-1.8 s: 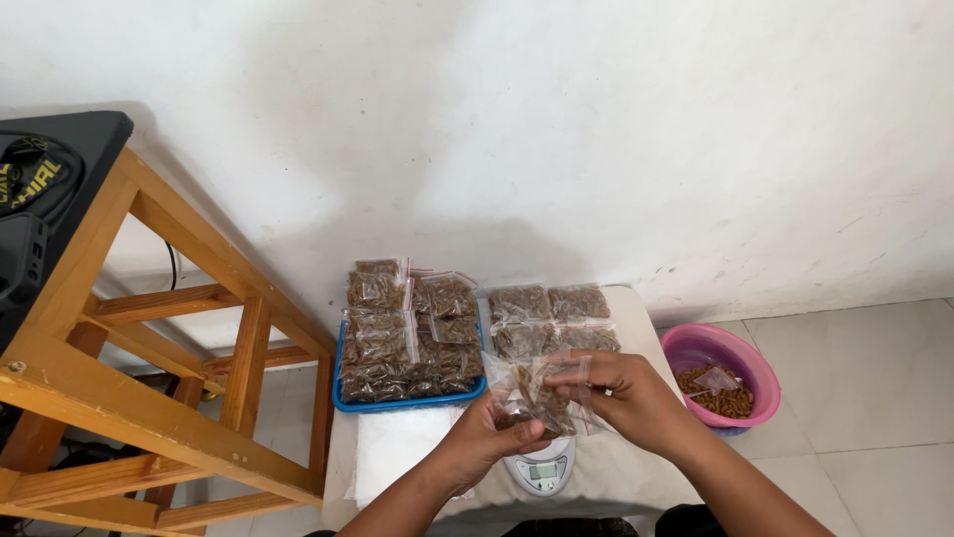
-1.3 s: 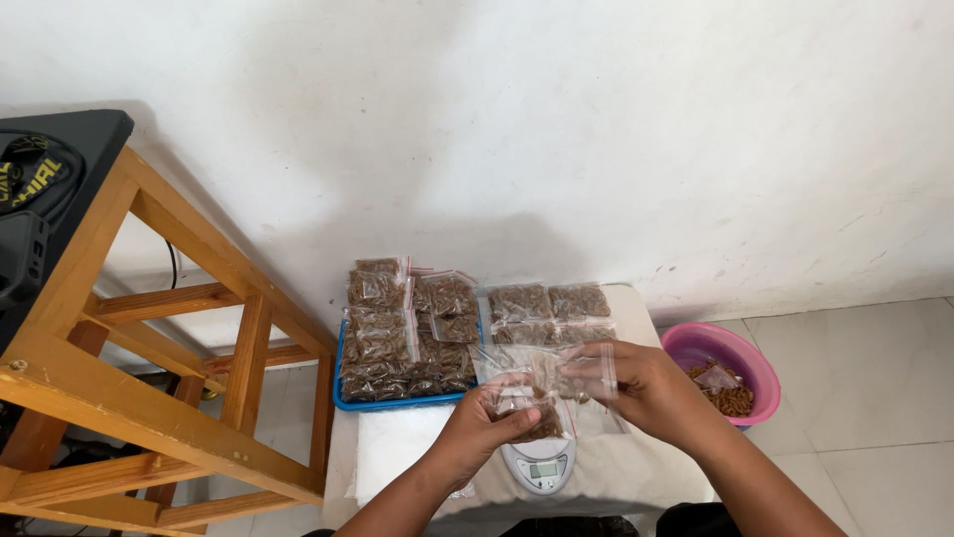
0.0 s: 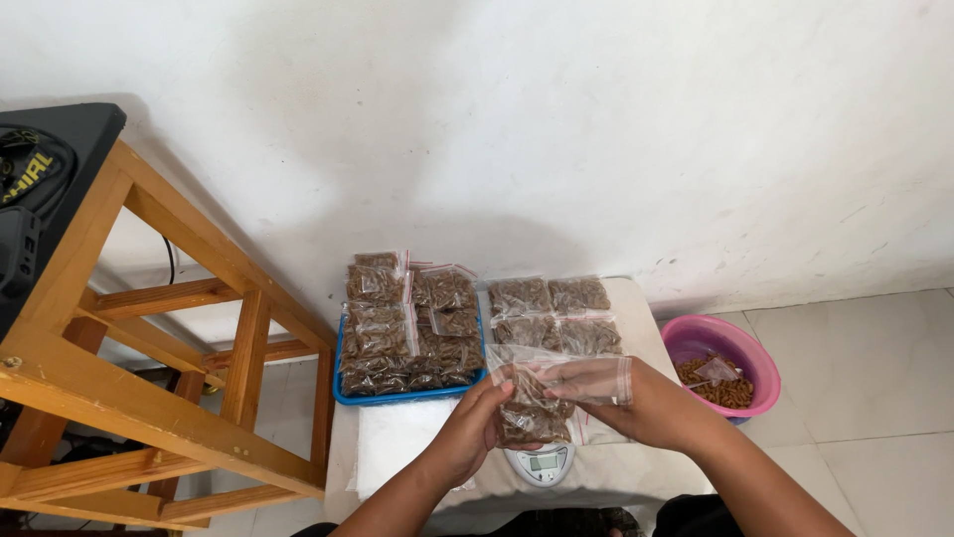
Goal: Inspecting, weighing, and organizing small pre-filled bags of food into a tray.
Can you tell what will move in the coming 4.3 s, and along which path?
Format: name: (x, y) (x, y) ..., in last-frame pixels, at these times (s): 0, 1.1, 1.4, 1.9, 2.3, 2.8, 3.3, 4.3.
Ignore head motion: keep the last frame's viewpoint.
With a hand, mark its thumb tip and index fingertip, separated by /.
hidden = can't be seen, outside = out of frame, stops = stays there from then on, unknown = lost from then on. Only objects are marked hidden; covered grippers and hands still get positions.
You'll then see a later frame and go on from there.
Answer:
clear zip bag with snack packets: (549, 392) (546, 388) (541, 380) (544, 384) (568, 367) (573, 363) (534, 374) (520, 346)
left hand: (511, 379)/(531, 366) (536, 406)/(547, 388) (528, 396)/(540, 385) (521, 384)/(546, 395) (543, 356)/(570, 363) (546, 359)/(571, 361) (525, 378)/(545, 374) (507, 350)/(526, 342)
right hand: (571, 401)/(538, 395) (574, 389)/(548, 377) (576, 385)/(554, 370) (575, 380)/(558, 364) (608, 367)/(594, 349) (610, 365)/(595, 346) (571, 373)/(556, 354) (601, 342)/(575, 322)

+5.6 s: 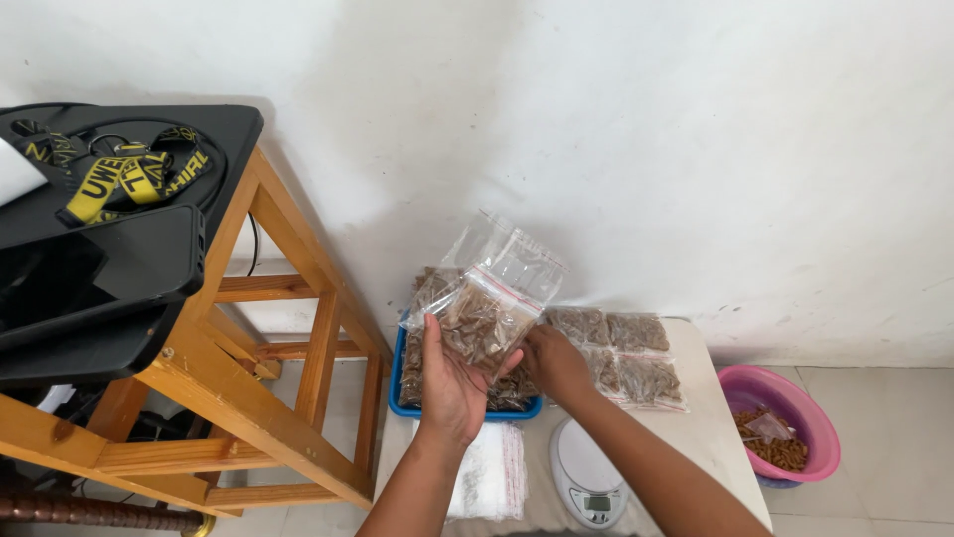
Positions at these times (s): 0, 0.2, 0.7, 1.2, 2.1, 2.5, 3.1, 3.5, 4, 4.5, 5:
clear zip bag with snack packets: (489, 298) (482, 297) (518, 321) (537, 336) (616, 398) (628, 410) stops
small packet of brown snacks: hidden (554, 344) (643, 389) (660, 382) (666, 378) (637, 397) (627, 396) (627, 397) (618, 401) (607, 405) (604, 400)
left hand: (424, 310)/(475, 301) (417, 307)/(462, 300) (465, 330)/(491, 319) (479, 340)/(515, 327) (576, 390)/(586, 400) (581, 386)/(616, 391) (621, 429)/(617, 399) (620, 426)/(626, 409) (618, 423)/(627, 411) (615, 419)/(628, 407) (604, 406)/(615, 399)
right hand: (522, 344)/(522, 343) (559, 334)/(544, 344) (616, 408)/(604, 381) (645, 382)/(623, 372) (684, 379)/(685, 370) (659, 404)/(646, 393) (654, 399)/(642, 383) (669, 405)/(652, 382) (665, 411)/(646, 381) (658, 419)/(641, 385) (664, 411)/(645, 382)

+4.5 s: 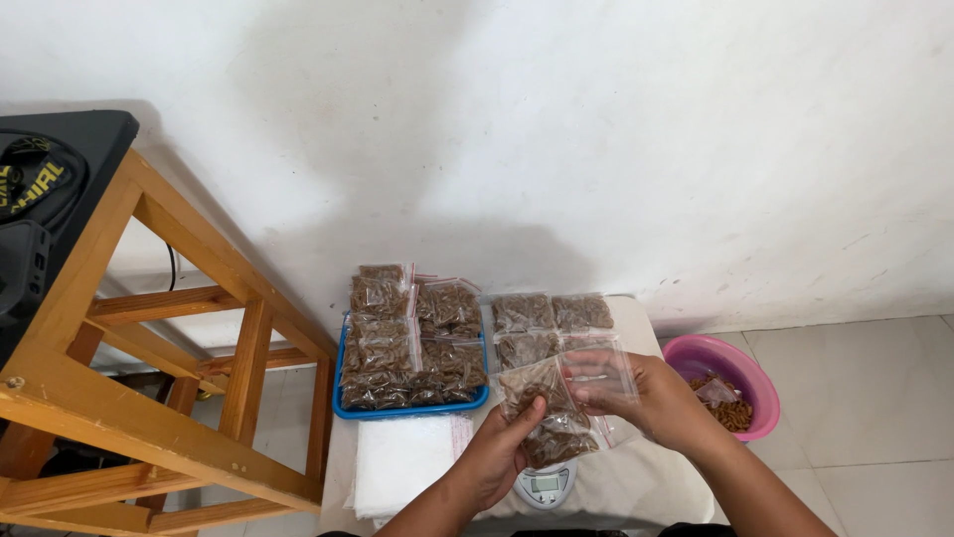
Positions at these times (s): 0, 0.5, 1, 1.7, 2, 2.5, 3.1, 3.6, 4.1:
clear zip bag with snack packets: (558, 400) (557, 395) (556, 396) (562, 395) (563, 394) (562, 398) (563, 394) (551, 382) (516, 357)
small packet of brown snacks: (532, 386) (529, 382) (527, 382) (530, 385) (530, 386) (534, 383) (533, 384) (516, 373) (495, 345)
left hand: (541, 400)/(558, 387) (530, 388)/(545, 379) (520, 385)/(548, 376) (563, 433)/(565, 395) (561, 429)/(562, 397) (535, 397)/(550, 387) (547, 415)/(546, 380) (513, 382)/(536, 369) (478, 361)/(518, 343)
right hand: (577, 395)/(565, 364) (583, 387)/(567, 360) (576, 398)/(569, 371) (583, 398)/(574, 364) (587, 397)/(570, 361) (583, 397)/(586, 395) (585, 391)/(579, 379) (620, 344)/(603, 346) (574, 357)/(560, 348)

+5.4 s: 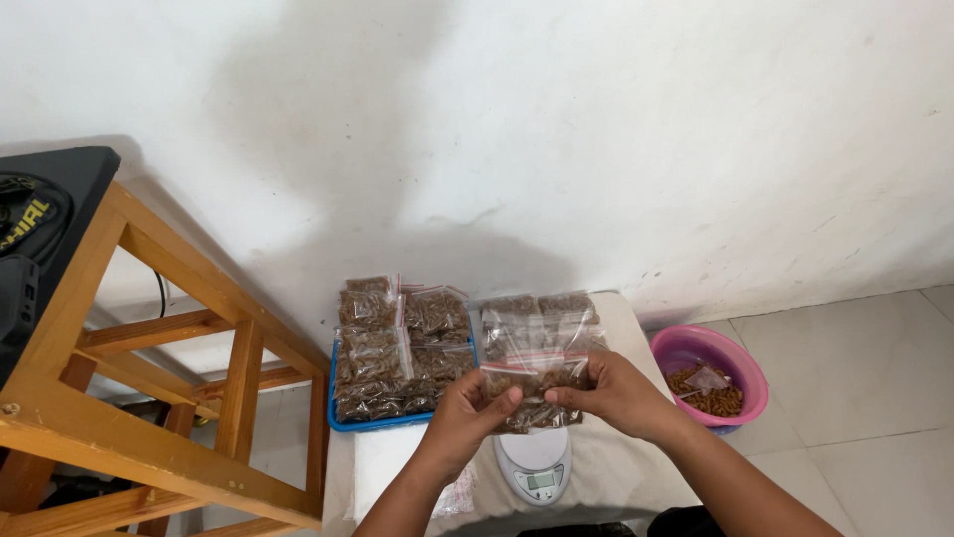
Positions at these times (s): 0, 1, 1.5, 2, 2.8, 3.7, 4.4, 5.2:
clear zip bag with snack packets: (534, 376) (523, 371) (523, 368) (521, 359) (523, 370) (539, 430) (512, 373) (526, 358)
left hand: (519, 392)/(521, 378) (479, 368)/(494, 355) (475, 366)/(485, 343) (479, 369)/(484, 349) (481, 372)/(486, 357) (552, 453)/(540, 413) (508, 376)/(514, 362) (487, 374)/(490, 345)
right hand: (545, 396)/(530, 378) (568, 360)/(556, 356) (575, 351)/(558, 343) (570, 349)/(559, 338) (567, 360)/(565, 347) (553, 414)/(545, 419) (551, 374)/(570, 306) (552, 375)/(555, 364)

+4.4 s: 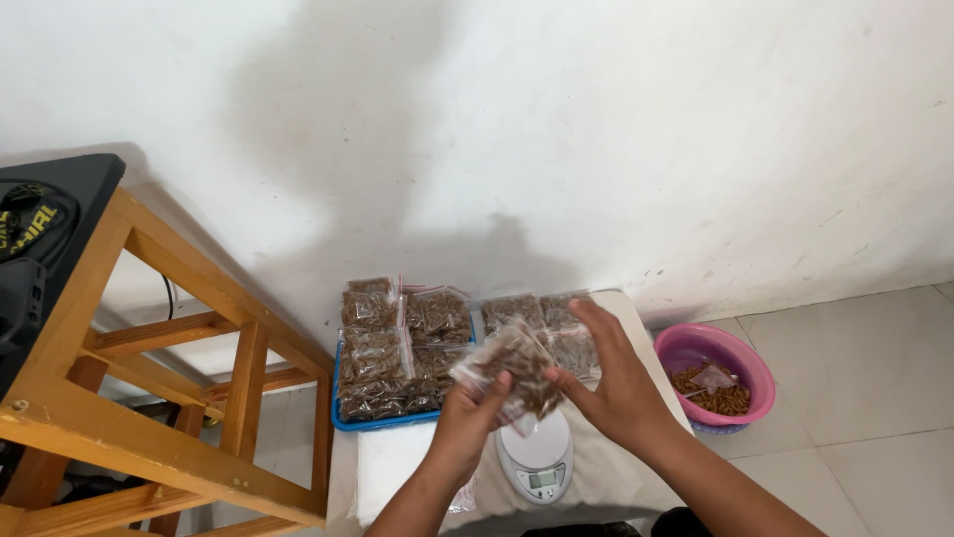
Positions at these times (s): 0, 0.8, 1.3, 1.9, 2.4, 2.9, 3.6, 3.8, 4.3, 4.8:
clear zip bag with snack packets: (511, 373) (526, 357) (523, 366) (525, 371) (527, 380) (524, 381) (529, 390) (526, 386) (520, 339) (531, 326)
left hand: (508, 376)/(515, 362) (486, 374)/(491, 345) (501, 381)/(505, 360) (510, 389)/(518, 371) (507, 379)/(520, 377) (515, 391)/(512, 381) (506, 385)/(513, 393) (503, 378)/(515, 380) (497, 350)/(497, 353) (508, 331)/(497, 322)
right hand: (549, 373)/(568, 305) (551, 374)/(554, 363) (547, 382)/(557, 371) (550, 379)/(566, 372) (551, 375)/(546, 359) (547, 380)/(571, 382) (550, 375)/(570, 385) (550, 375)/(548, 373) (560, 348)/(567, 308) (572, 335)/(575, 297)

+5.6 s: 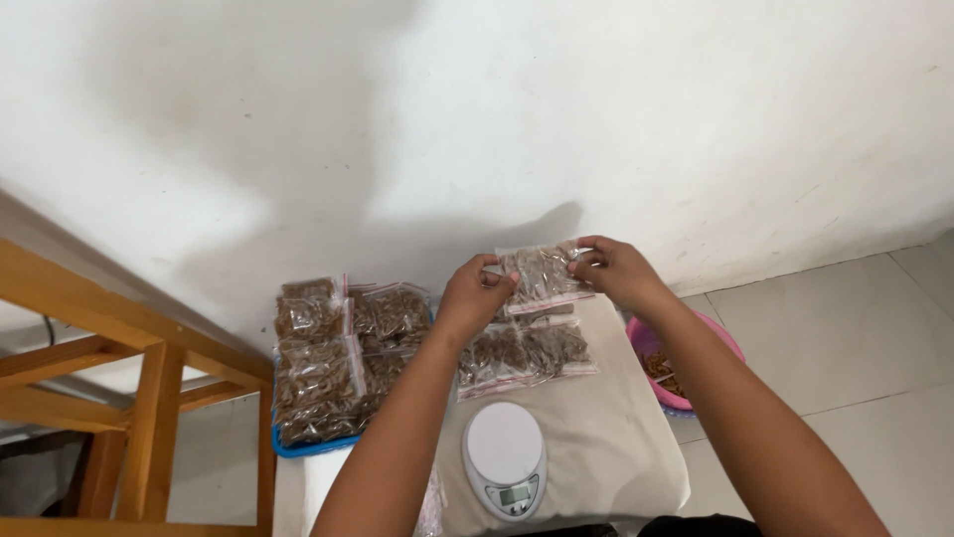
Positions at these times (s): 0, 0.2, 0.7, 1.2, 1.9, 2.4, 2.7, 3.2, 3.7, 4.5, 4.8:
clear zip bag with snack packets: (541, 276) (542, 288) (536, 298) (538, 300) (538, 300) (532, 300) (533, 298) (524, 295) (505, 313) stops
empty clear zip bag: (367, 523) (367, 523) (367, 523) (367, 523) (367, 523) (367, 523) (367, 523) (367, 523) (367, 523) (381, 494) (387, 506)
left hand: (510, 279)/(496, 261) (516, 297)/(503, 275) (511, 305)/(510, 290) (522, 314)/(518, 303) (525, 318)/(517, 311) (528, 309)/(530, 294) (534, 309)/(532, 296) (506, 312)/(504, 298) (420, 450)/(411, 428) (377, 474)/(381, 457) (408, 461)/(408, 440)
right hand: (571, 270)/(576, 246) (573, 284)/(575, 261) (565, 294)/(566, 274) (571, 295)/(575, 282) (563, 295)/(567, 285) (555, 294)/(547, 282) (545, 303)/(539, 294) (568, 287)/(558, 268) (583, 317)/(578, 286) (564, 400)/(547, 359) (542, 418)/(528, 385)

